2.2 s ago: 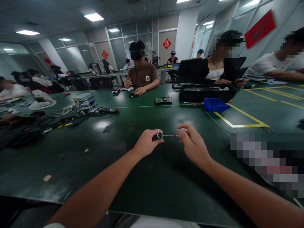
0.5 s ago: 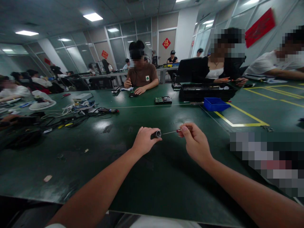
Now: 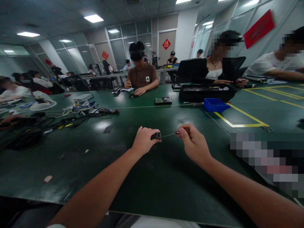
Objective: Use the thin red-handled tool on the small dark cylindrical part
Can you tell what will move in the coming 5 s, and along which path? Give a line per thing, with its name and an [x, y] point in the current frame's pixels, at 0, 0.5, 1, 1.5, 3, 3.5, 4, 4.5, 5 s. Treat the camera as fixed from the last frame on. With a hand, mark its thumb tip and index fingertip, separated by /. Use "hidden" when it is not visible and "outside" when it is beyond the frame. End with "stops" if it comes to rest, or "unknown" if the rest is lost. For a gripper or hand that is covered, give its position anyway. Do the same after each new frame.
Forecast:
small dark cylindrical part: [155, 136] [150, 129] [161, 140] [149, 133] [43, 155] stops
small round metal insert: [160, 136] [164, 142] [164, 141] [150, 132] hidden hidden hidden hidden hidden
left hand: [161, 141]/[160, 134] [156, 130]/[155, 125] [166, 143]/[164, 140] [155, 133]/[155, 133] [47, 150]/[46, 147] [46, 151]/[46, 148] unknown

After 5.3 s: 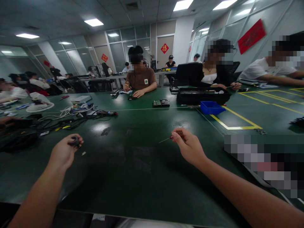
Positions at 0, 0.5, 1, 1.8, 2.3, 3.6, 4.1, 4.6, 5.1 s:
small dark cylindrical part: [74, 142] [147, 135] [151, 138] [151, 137] [152, 138] stops
left hand: [76, 141]/[79, 138] [146, 134]/[150, 136] [152, 142]/[155, 136] [154, 141]/[157, 132] [155, 142]/[158, 133] [158, 142]/[159, 134] stops
right hand: [173, 133]/[171, 135] [171, 135]/[169, 134] [172, 135]/[169, 133] [169, 135]/[172, 141] [171, 138]/[167, 135] [179, 127]/[175, 130] [177, 130]/[173, 131] [175, 130]/[172, 132] [174, 134]/[170, 135]

